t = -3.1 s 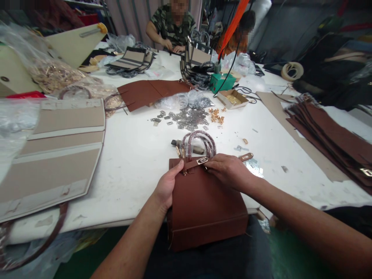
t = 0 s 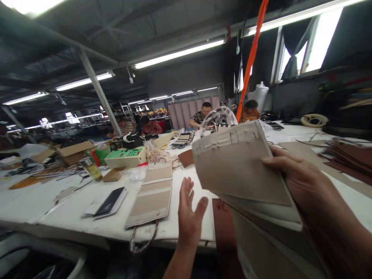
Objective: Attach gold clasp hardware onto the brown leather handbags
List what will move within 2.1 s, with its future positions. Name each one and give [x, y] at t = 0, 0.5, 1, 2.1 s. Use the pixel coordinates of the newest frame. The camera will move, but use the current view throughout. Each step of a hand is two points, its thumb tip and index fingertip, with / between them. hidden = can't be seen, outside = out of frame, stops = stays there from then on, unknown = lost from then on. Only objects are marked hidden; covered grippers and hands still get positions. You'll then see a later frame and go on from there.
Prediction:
flat brown leather panel: [186, 158] [186, 158] [186, 158] [185, 137]

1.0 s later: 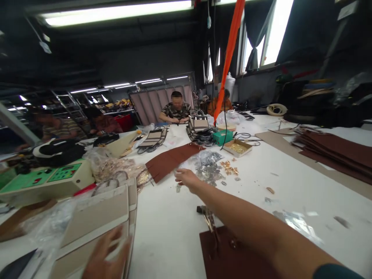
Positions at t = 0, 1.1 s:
flat brown leather panel: [171, 160] [161, 154]
right hand: [171, 177]/[172, 173] [175, 147]/[174, 146]

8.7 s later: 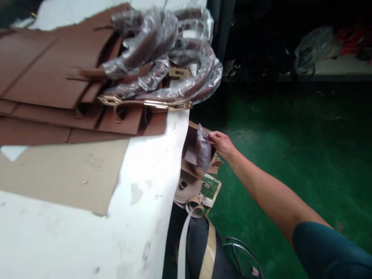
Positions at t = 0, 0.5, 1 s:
plastic packet of white-wrapped hardware: [202, 149] [328, 263] hidden

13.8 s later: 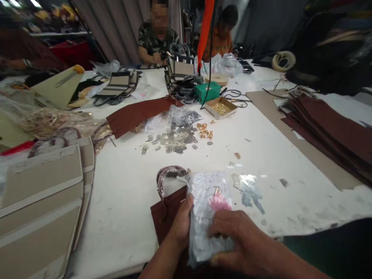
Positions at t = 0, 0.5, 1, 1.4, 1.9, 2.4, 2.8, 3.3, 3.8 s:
plastic hardware packet with pink label: [210, 215] outside [196, 256] [194, 272] [171, 254] [181, 277] [213, 277] outside [208, 274]
left hand: [194, 196]/[206, 195] [196, 226]/[206, 227] [159, 277]/[159, 237] [184, 255]/[172, 235] [187, 257]/[179, 235] [192, 272]/[189, 249] [191, 249]/[190, 247] [190, 243]/[193, 243] [194, 232]/[189, 224]
right hand: [215, 260]/[214, 247] [195, 237]/[195, 208] [226, 245]/[223, 206] [206, 267]/[195, 246] unknown

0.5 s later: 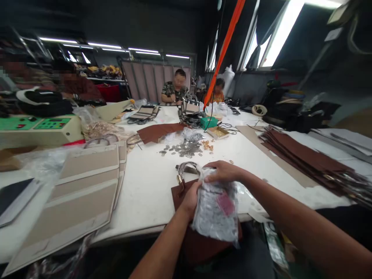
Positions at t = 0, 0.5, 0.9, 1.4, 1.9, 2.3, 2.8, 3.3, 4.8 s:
plastic hardware packet with pink label: [216, 208] [206, 183] [205, 187] [189, 193] [197, 196] [215, 195] [216, 196] [212, 191] [216, 188]
left hand: [204, 178]/[210, 181] [188, 185]/[184, 177] [199, 180]/[191, 178] [199, 190]/[193, 185] [203, 191]/[200, 188] [202, 184]/[202, 182] [201, 183]/[203, 182] [203, 177]/[200, 176] [218, 188]/[217, 176]
right hand: [204, 178]/[203, 170] [222, 172]/[220, 165] [211, 180]/[206, 171] unknown

